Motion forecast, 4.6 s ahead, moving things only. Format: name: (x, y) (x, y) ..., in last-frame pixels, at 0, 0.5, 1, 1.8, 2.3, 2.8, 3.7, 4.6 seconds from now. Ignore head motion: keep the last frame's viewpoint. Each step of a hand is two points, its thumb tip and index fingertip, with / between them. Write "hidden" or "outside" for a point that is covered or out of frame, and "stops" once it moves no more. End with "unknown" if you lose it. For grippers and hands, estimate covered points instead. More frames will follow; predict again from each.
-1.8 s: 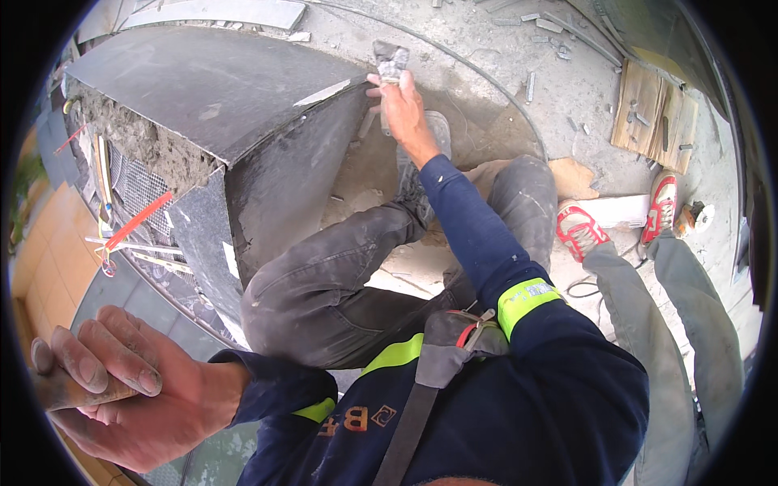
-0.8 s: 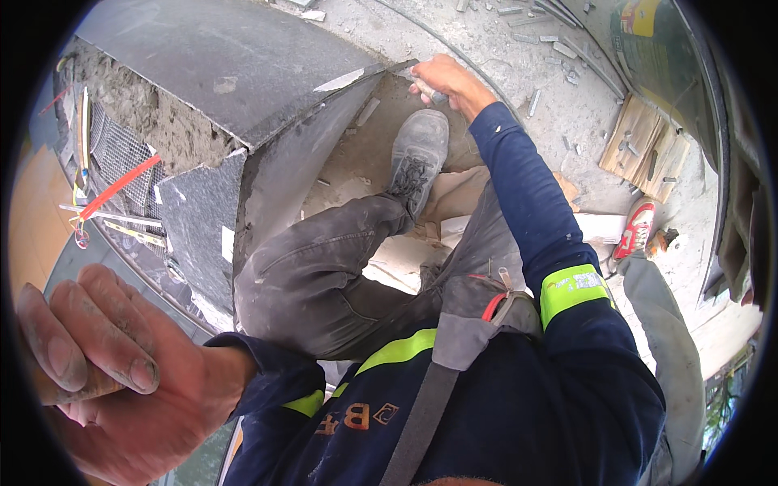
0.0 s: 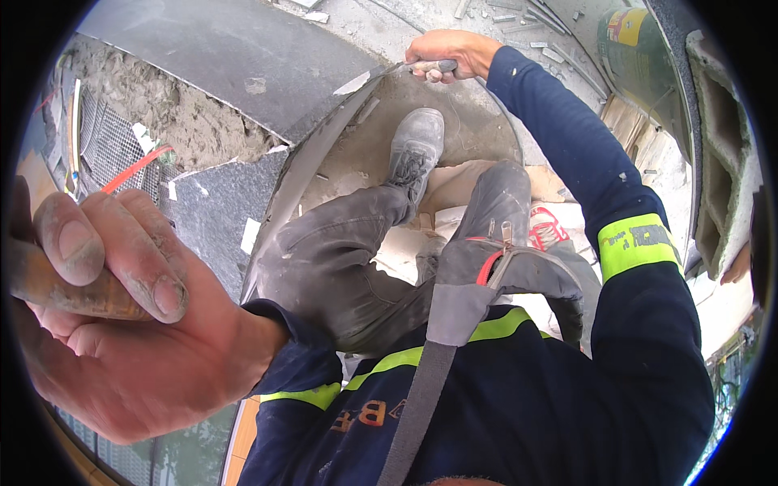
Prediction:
wide putty knife with wooden handle: (34, 275) (34, 267) (45, 298) hidden (123, 463) (87, 356) (456, 463) (465, 394)
smaller putty knife with gray-stained handle: (419, 66) (417, 71) (418, 69) (426, 82) (406, 64) (407, 81) (641, 346) (542, 450)
right hand: (408, 59)/(405, 64) (410, 61)/(410, 69) (413, 60)/(411, 66) (419, 80)/(427, 93) (393, 72)/(401, 72) (411, 81)/(408, 79) (618, 348)/(648, 338) (549, 428)/(555, 472)

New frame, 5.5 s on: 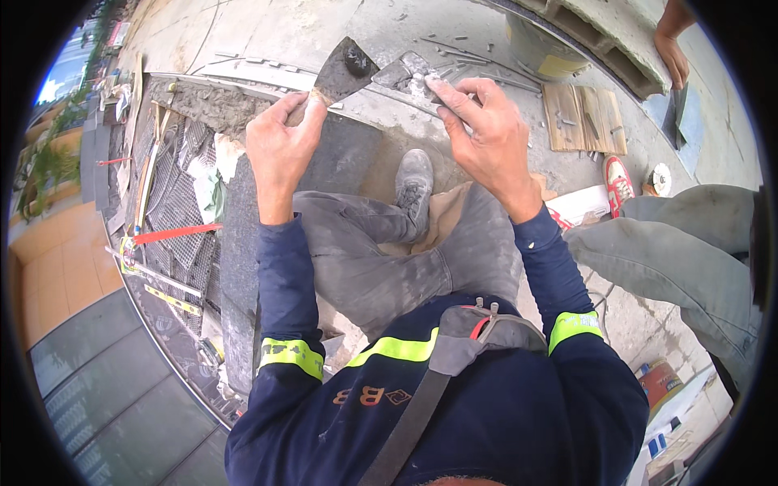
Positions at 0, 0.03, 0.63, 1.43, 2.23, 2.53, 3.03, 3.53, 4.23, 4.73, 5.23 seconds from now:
wide putty knife with wooden handle: (326, 91) (327, 88) (287, 59) (213, 147) (194, 198) (203, 218) (191, 213) (185, 222) (238, 180) (248, 183) (241, 178)
smaller putty knife with gray-stained handle: (421, 83) (420, 78) (432, 97) (394, 146) (224, 148) (213, 178) (192, 188) (198, 179) (294, 157) (391, 153) (379, 144)
left hand: (315, 99)/(307, 95) (319, 98)/(309, 93) (286, 70)/(285, 66) (212, 162)/(230, 142) (224, 185)/(227, 177) (226, 219)/(228, 204) (210, 219)/(208, 201) (212, 214)/(212, 201) (276, 186)/(273, 190) (290, 188)/(282, 198) (272, 190)/(268, 200)
right hand: (451, 111)/(442, 84) (450, 106)/(436, 81) (438, 115)/(434, 97) (390, 153)/(393, 149) (322, 149)/(324, 123) (358, 131)/(372, 119) (375, 131)/(385, 127) (348, 151)/(360, 139) (312, 163)/(303, 143) (388, 159)/(392, 151) (379, 148)/(383, 142)

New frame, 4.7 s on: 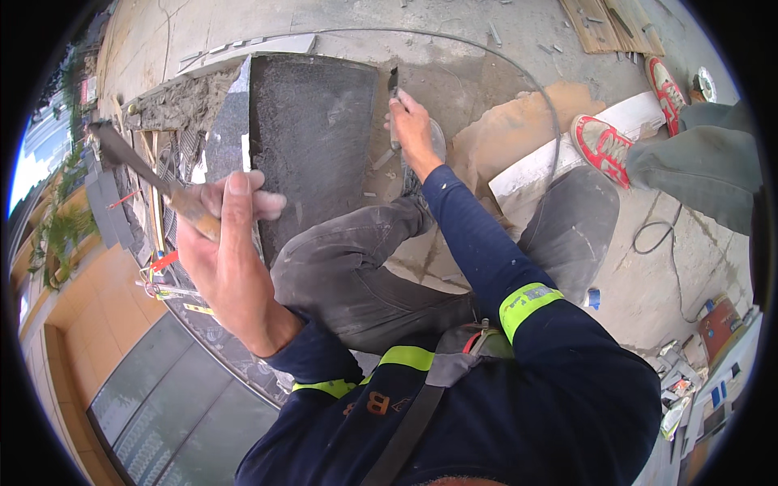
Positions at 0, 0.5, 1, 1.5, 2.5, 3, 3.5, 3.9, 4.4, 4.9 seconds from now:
wide putty knife with wooden handle: (170, 191) (157, 188) (147, 165) (143, 163) (142, 190) (149, 182) (224, 114) (241, 113) (201, 161) (204, 172)
smaller putty knife with gray-stained handle: (394, 95) (378, 91) (382, 86) (378, 85) (372, 98) (381, 84) (373, 24) (306, 55) (393, 79) (371, 86)
left hand: (232, 174)/(230, 192) (212, 185)/(213, 201) (198, 158)/(198, 189) (193, 157)/(196, 190) (196, 182)/(199, 210) (206, 173)/(205, 208) (236, 129)/(221, 143) (253, 135)/(227, 141) (223, 175)/(211, 182) (217, 172)/(217, 180)
right hand: (391, 102)/(395, 93) (378, 95)/(382, 88) (385, 86)/(378, 92) (379, 90)/(375, 97) (369, 108)/(374, 97) (378, 88)/(382, 82) (378, 39)/(369, 17) (373, 65)/(319, 61) (393, 93)/(395, 72) (367, 97)/(374, 80)

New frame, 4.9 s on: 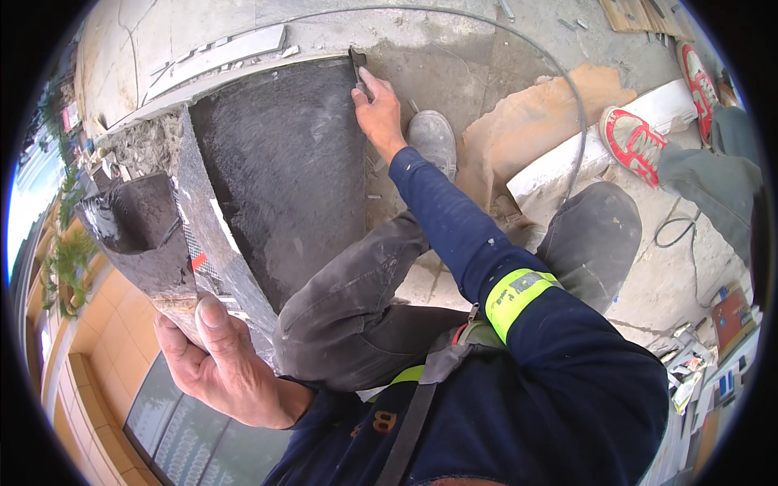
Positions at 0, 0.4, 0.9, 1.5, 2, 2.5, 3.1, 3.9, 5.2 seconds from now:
wide putty knife with wooden handle: (173, 295) (172, 298) (173, 299) (177, 306) (173, 301) (175, 304) (179, 308) (183, 299) (190, 279)
left hand: (186, 298)/(192, 290) (186, 298)/(192, 290) (187, 303)/(191, 293) (192, 310)/(197, 301) (189, 307)/(194, 297) (188, 313)/(190, 300) (192, 310)/(196, 301) (200, 299)/(196, 289) (210, 284)/(197, 280)
right hand: (356, 91)/(363, 69) (362, 106)/(362, 83) (374, 84)/(367, 67) (351, 94)/(351, 70) (370, 80)/(367, 62) (372, 93)/(371, 73) (351, 91)/(359, 73) (359, 93)/(356, 77) (349, 94)/(352, 69)

